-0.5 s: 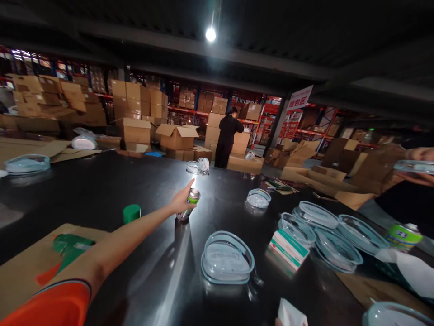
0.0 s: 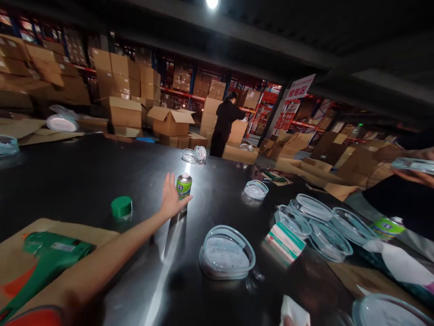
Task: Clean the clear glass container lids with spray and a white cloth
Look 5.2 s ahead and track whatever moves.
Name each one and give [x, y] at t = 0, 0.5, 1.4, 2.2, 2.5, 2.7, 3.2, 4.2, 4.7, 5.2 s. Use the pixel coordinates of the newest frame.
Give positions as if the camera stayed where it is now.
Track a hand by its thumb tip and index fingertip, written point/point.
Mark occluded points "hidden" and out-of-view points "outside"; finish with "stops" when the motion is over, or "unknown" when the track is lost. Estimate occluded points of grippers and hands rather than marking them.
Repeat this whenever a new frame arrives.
white cloth: hidden [268, 285] [228, 246] [228, 254] [229, 253] [233, 245] [234, 253] [239, 250] [236, 255] [233, 260]
left hand: [193, 198]/[174, 175] [220, 280]/[214, 225] [221, 280]/[220, 231] [220, 279]/[219, 231] [220, 278]/[221, 231] [220, 281]/[221, 232] stops

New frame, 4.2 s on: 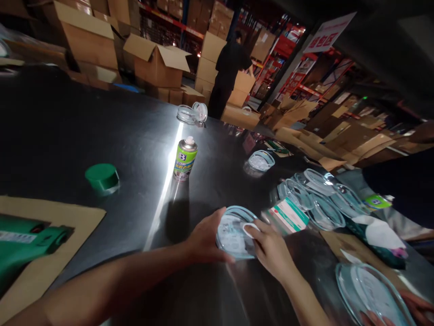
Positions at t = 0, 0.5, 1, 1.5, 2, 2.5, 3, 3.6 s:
white cloth: [250, 229] [246, 234] [243, 239] [241, 222] [234, 226] [252, 227] [237, 239] [240, 226]

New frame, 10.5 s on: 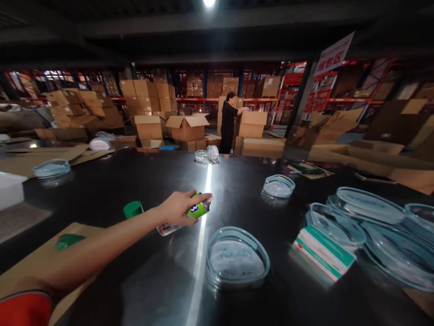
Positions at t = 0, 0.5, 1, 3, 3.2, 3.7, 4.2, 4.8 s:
green spray can: [186, 212] [199, 223] [220, 226] [193, 198] stops
clear glass container with blue-rimmed lid: [237, 258] [237, 258] [237, 258] [237, 258] [239, 258] [246, 262] [247, 264] [250, 263]
white cloth: hidden hidden outside hidden [263, 263] [251, 271] [249, 256] [227, 258]
left hand: [195, 219]/[209, 194] [206, 244]/[237, 238] [223, 254]/[257, 251] [208, 249]/[196, 205] [223, 297]/[213, 223] [228, 296]/[221, 231] [230, 303]/[224, 233] [228, 297]/[222, 233]

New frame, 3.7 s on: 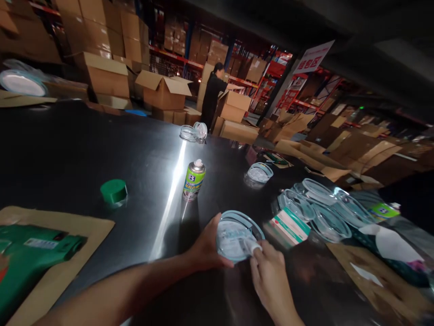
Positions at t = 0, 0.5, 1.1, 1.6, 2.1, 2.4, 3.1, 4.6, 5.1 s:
clear glass container with blue-rimmed lid: [239, 236] [240, 238] [243, 237] [240, 241] [239, 241] [241, 245] [243, 239] [241, 241] [237, 238]
white cloth: [252, 246] [252, 235] [230, 236] [259, 239] [249, 239] [261, 248] [229, 241] [263, 248] [227, 236]
left hand: [234, 268]/[222, 213] [235, 272]/[226, 215] [233, 268]/[224, 215] [236, 268]/[232, 218] [236, 270]/[228, 217] [238, 274]/[232, 222] [233, 269]/[227, 218] stops
right hand: [250, 250]/[245, 253] [245, 241]/[240, 247] [235, 240]/[228, 241] [256, 246]/[251, 249] [251, 250]/[246, 253] [259, 253]/[252, 256] [236, 250]/[227, 253] [261, 254]/[256, 259] [236, 249]/[230, 253]

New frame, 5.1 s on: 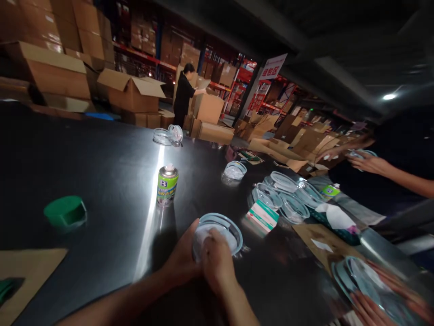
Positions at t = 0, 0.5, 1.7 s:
clear glass container with blue-rimmed lid: [217, 237] [218, 209] [237, 196]
white cloth: [205, 237] [272, 205] [277, 183]
left hand: [211, 266]/[202, 219] [205, 234]/[197, 184] [216, 203]/[211, 166]
right hand: [214, 249]/[209, 254] [281, 206]/[276, 206] [276, 182]/[267, 177]

